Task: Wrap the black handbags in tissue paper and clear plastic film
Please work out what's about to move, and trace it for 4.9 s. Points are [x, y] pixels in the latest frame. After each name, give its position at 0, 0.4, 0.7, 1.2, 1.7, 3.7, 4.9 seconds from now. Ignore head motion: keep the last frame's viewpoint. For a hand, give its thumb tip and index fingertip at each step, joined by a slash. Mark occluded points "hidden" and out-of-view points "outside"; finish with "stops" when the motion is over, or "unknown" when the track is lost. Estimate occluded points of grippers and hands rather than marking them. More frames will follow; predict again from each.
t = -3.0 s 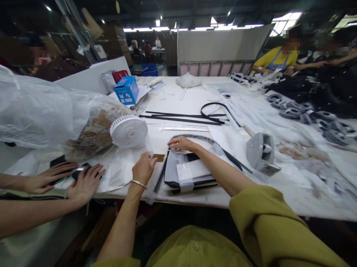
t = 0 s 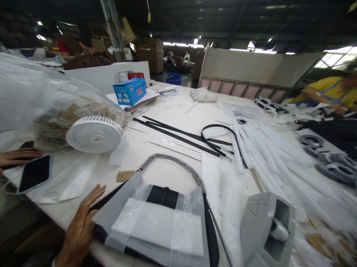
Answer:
coiled strap wrapped in tissue: hidden [292, 165] outside outside outside hidden [164, 170]
left hand: [96, 211]/[102, 190] [83, 221]/[86, 192] unknown

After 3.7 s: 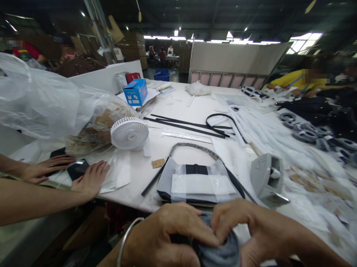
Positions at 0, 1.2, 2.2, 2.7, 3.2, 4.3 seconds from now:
coiled strap wrapped in tissue: [216, 243] [188, 153] [184, 154] stops
left hand: outside/[225, 248] [178, 147]/[181, 142] [177, 147]/[180, 147] [183, 150]/[180, 146] [182, 149]/[183, 147] [181, 150]/[183, 147]
right hand: outside/[216, 242] [191, 160]/[190, 154] [183, 151]/[184, 147] stops

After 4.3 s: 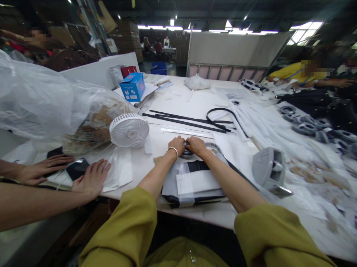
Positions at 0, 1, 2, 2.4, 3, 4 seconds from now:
right hand: [186, 146]/[186, 142] [181, 152]/[178, 141] [196, 167]/[192, 157] [196, 164]/[195, 155] [207, 145]/[204, 144] [309, 189]/[307, 186]

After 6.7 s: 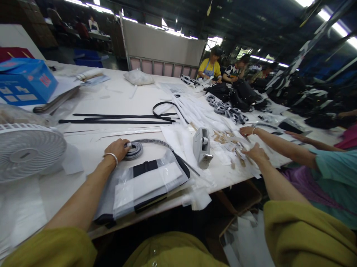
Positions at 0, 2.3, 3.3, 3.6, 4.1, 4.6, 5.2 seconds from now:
small beige paper strip: hidden [163, 129] [156, 137] stops
right hand: [241, 148]/[256, 145] [167, 135]/[168, 137] [172, 130]/[175, 132] [157, 130]/[156, 131] [170, 139]/[172, 139] stops

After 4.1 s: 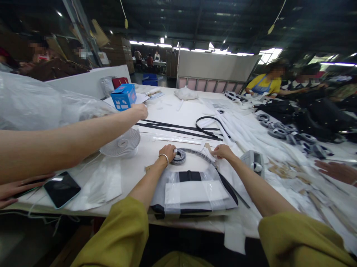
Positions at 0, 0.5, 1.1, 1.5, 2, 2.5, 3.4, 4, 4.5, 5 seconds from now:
left hand: [175, 152]/[175, 150] [175, 152]/[175, 150] [174, 153]/[175, 150] [174, 153]/[175, 150] [175, 152]/[175, 151] [175, 152]/[176, 150] [174, 153]/[174, 146] [173, 145]/[172, 153] [178, 148]/[176, 152] [177, 151]/[175, 153]
right hand: [212, 154]/[215, 154] [210, 154]/[214, 156] [211, 153]/[214, 156] [207, 143]/[210, 142] [178, 160]/[178, 159] [182, 158]/[178, 160] [178, 150]/[173, 148] [177, 153]/[175, 151] [176, 154]/[176, 154] [178, 157]/[175, 155]

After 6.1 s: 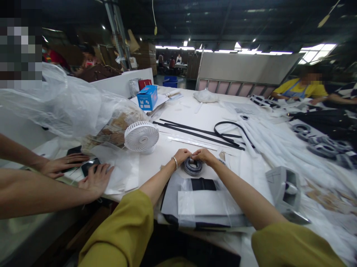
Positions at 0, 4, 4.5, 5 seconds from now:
left hand: [192, 155]/[190, 156] [191, 160]/[191, 157] stops

